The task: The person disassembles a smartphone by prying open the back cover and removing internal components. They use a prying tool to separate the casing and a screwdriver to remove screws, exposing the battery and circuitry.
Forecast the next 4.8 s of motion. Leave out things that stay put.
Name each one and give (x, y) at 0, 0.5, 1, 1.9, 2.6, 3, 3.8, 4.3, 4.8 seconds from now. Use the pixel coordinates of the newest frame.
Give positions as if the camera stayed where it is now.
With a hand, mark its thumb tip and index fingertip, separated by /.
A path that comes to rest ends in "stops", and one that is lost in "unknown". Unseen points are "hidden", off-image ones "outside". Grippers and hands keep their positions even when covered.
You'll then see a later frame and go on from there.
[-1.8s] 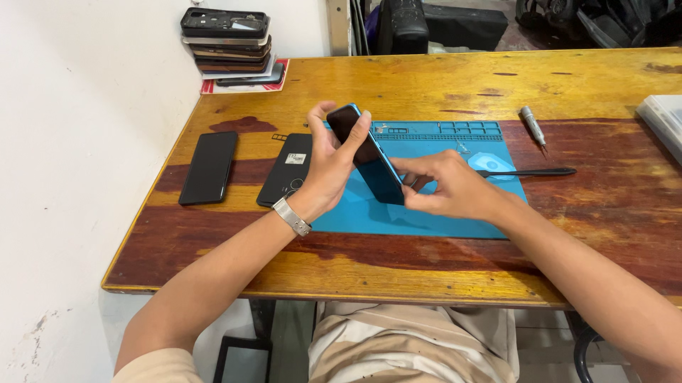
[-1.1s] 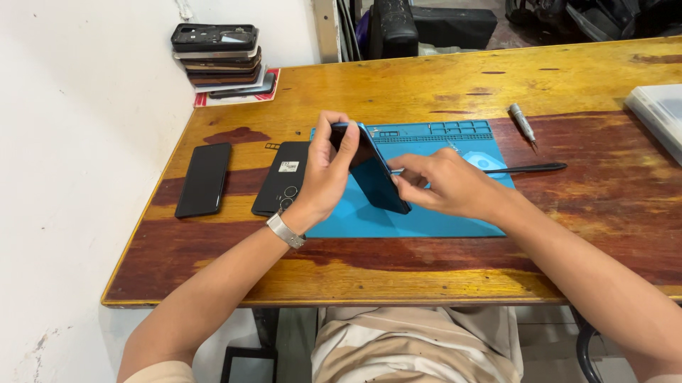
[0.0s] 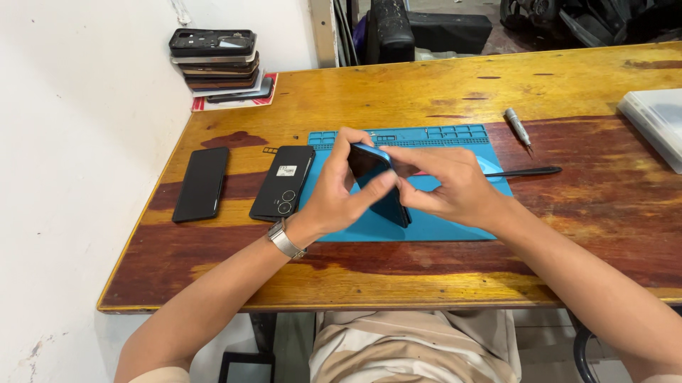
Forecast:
smartphone body with white battery: (375, 179) (377, 184) (377, 190) (373, 189) (376, 188) (382, 191) (344, 173) stops
black phone back cover with blue rim: (388, 162) (389, 164) (379, 171) (369, 174) (374, 175) (407, 182) (403, 159) (463, 110) (446, 137)
left hand: (389, 182)/(373, 152) (405, 198)/(374, 150) (403, 202)/(375, 158) (403, 204)/(371, 153) (407, 204)/(358, 135) (414, 210)/(369, 145) (336, 152)/(350, 128) (315, 125)/(358, 127) (316, 124)/(368, 130)
right hand: (398, 184)/(384, 148) (401, 182)/(391, 155) (399, 184)/(392, 165) (402, 179)/(398, 174) (403, 178)/(397, 172) (379, 171)/(400, 163) (407, 134)/(409, 102) (478, 92)/(496, 73) (467, 131)/(486, 119)

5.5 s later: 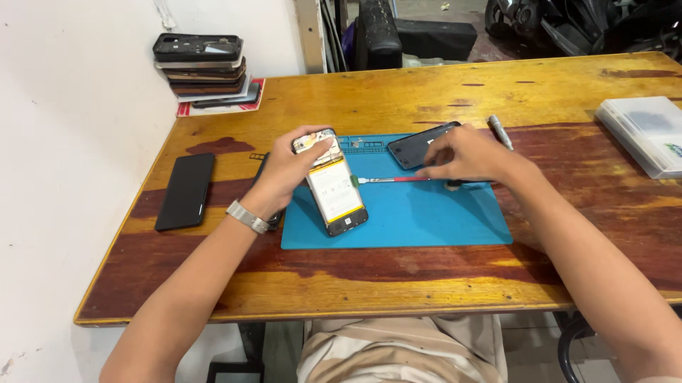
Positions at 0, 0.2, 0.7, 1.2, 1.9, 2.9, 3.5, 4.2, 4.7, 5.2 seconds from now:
smartphone body with white battery: (331, 184) (326, 192) (334, 208) (376, 215) (390, 210) (380, 214) (390, 212) (380, 210) (369, 210) (370, 212)
silver precision screwdriver: (501, 133) (501, 133) (497, 126) (488, 95) (410, 128) (376, 172) (431, 117) (434, 125) (413, 186) (409, 187)
left hand: (328, 142)/(331, 135) (321, 152)/(312, 145) (311, 231)/(317, 175) (364, 248)/(338, 190) (365, 240)/(350, 195) (346, 248)/(353, 194) (361, 244)/(361, 214) (358, 238)/(371, 195) (356, 240)/(356, 193) (357, 242)/(357, 192)
right hand: (423, 177)/(430, 164) (418, 187)/(414, 179) (487, 140)/(507, 137) (492, 103)/(500, 101) (413, 144)/(414, 99) (376, 187)/(380, 145) (428, 129)/(436, 91) (429, 138)/(426, 100) (405, 209)/(431, 208) (396, 212)/(429, 207)

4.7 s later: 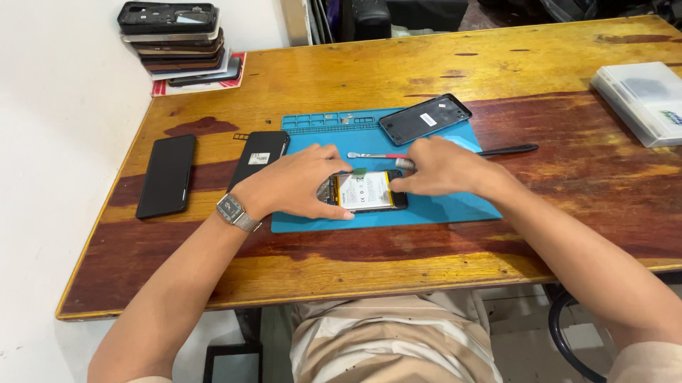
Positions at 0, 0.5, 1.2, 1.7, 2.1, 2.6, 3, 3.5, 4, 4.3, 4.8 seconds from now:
smartphone body with white battery: (360, 190) (361, 192) (362, 191) (363, 191) (358, 189) (345, 180) stops
silver precision screwdriver: (406, 164) (400, 165) (460, 126) (472, 142) stops
red and silver prying tool: (384, 156) (384, 156) (384, 156) (392, 156) (393, 157) (398, 135) (390, 156) (391, 160) (400, 174) (397, 179) (406, 182)
left hand: (348, 222)/(347, 173) (349, 224)/(347, 172) (351, 223)/(349, 171) (352, 222)/(350, 172) (344, 217)/(341, 172) (335, 206)/(329, 164) stops
right hand: (398, 189)/(424, 187) (388, 191)/(421, 185) (453, 136)/(452, 123) (404, 162)/(403, 147) (406, 168)/(398, 156) (394, 162)/(392, 155) (394, 175)/(388, 170) (396, 176)/(387, 176) (400, 189)/(396, 183) (396, 193)/(393, 186) (392, 197)/(387, 193)

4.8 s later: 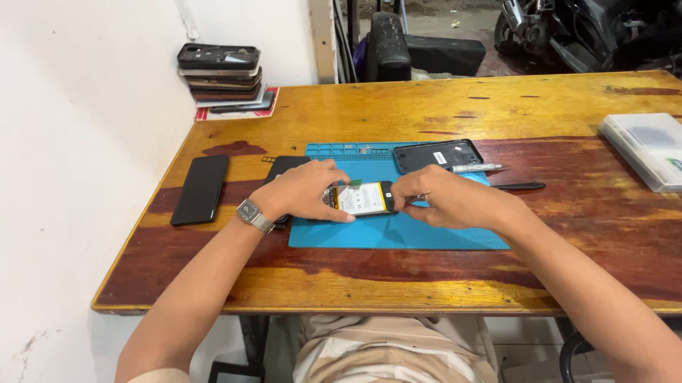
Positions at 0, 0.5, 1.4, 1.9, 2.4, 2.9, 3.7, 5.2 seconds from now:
smartphone body with white battery: (357, 199) (357, 198) (368, 204) (363, 206) (363, 206) (364, 207) (364, 207) (359, 223)
red and silver prying tool: (418, 197) (420, 238) (419, 192) (391, 202) (393, 205) (394, 200) (395, 202) (410, 174)
left hand: (347, 225)/(344, 184) (348, 222)/(344, 182) (379, 230)/(385, 192) (374, 227)/(385, 187) (376, 231)/(387, 184) (376, 230)/(385, 187) (376, 232)/(384, 197) (363, 257)/(380, 225)
right hand: (406, 215)/(400, 211) (422, 236)/(411, 229) (408, 201)/(407, 192) (399, 220)/(396, 187) (401, 227)/(397, 201) (400, 225)/(401, 194) (402, 212)/(404, 199) (402, 163)/(397, 175)

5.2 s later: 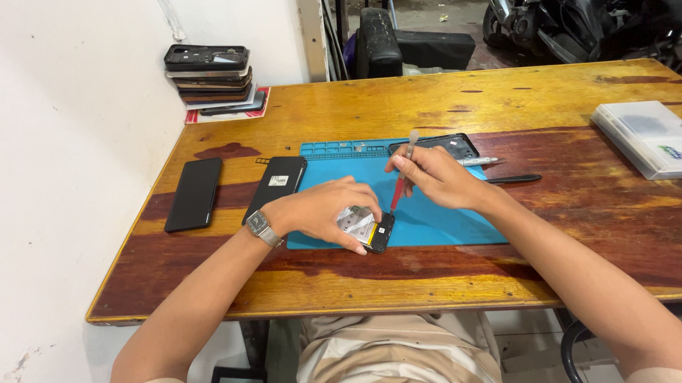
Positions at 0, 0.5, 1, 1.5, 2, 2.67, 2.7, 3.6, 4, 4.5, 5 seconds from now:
smartphone body with white battery: (354, 222) (354, 223) (355, 219) (354, 201) stops
red and silver prying tool: (404, 171) (405, 172) (403, 170) (398, 177) (395, 185) (398, 185) (398, 185) (399, 187) (397, 190) (404, 254) (396, 192)
left hand: (359, 256)/(375, 223) (359, 256)/(374, 224) (366, 250)/(371, 213) (369, 224)/(370, 188) stops
right hand: (395, 160)/(391, 172) (396, 162)/(399, 181) (393, 165)/(394, 176) (391, 174)/(394, 185) (387, 188)/(391, 200) (392, 189)/(404, 199) (392, 189)/(405, 199) (393, 201)/(391, 201) (390, 202)/(389, 204) (410, 276)/(390, 253) (394, 204)/(396, 211)

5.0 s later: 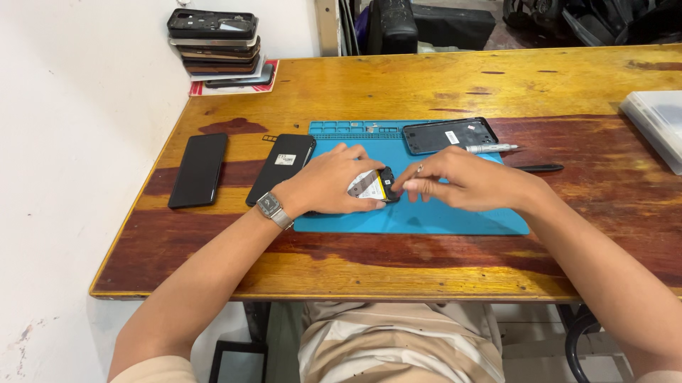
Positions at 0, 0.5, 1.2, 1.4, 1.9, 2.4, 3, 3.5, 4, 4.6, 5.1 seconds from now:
red and silver prying tool: (411, 178) (414, 164) (406, 159) (406, 160) (402, 161) (404, 162) (404, 160) (404, 161) (402, 161) (392, 171) (367, 223)
left hand: (379, 211)/(381, 170) (377, 210)/(380, 170) (391, 209)/(363, 173) (390, 209)/(362, 175) (390, 208)/(363, 175) (391, 208)/(363, 176) (391, 209)/(362, 175) (392, 208)/(365, 172) (395, 208)/(367, 174) (394, 209)/(369, 175) (369, 209)/(366, 169)
right hand: (409, 190)/(410, 197) (409, 173)/(409, 179) (397, 169)/(401, 171) (396, 171)/(400, 173) (393, 175)/(400, 173) (393, 172)/(397, 171) (395, 170)/(398, 168) (395, 173)/(399, 170) (394, 177)/(399, 173) (385, 181)/(399, 176) (382, 211)/(379, 206)

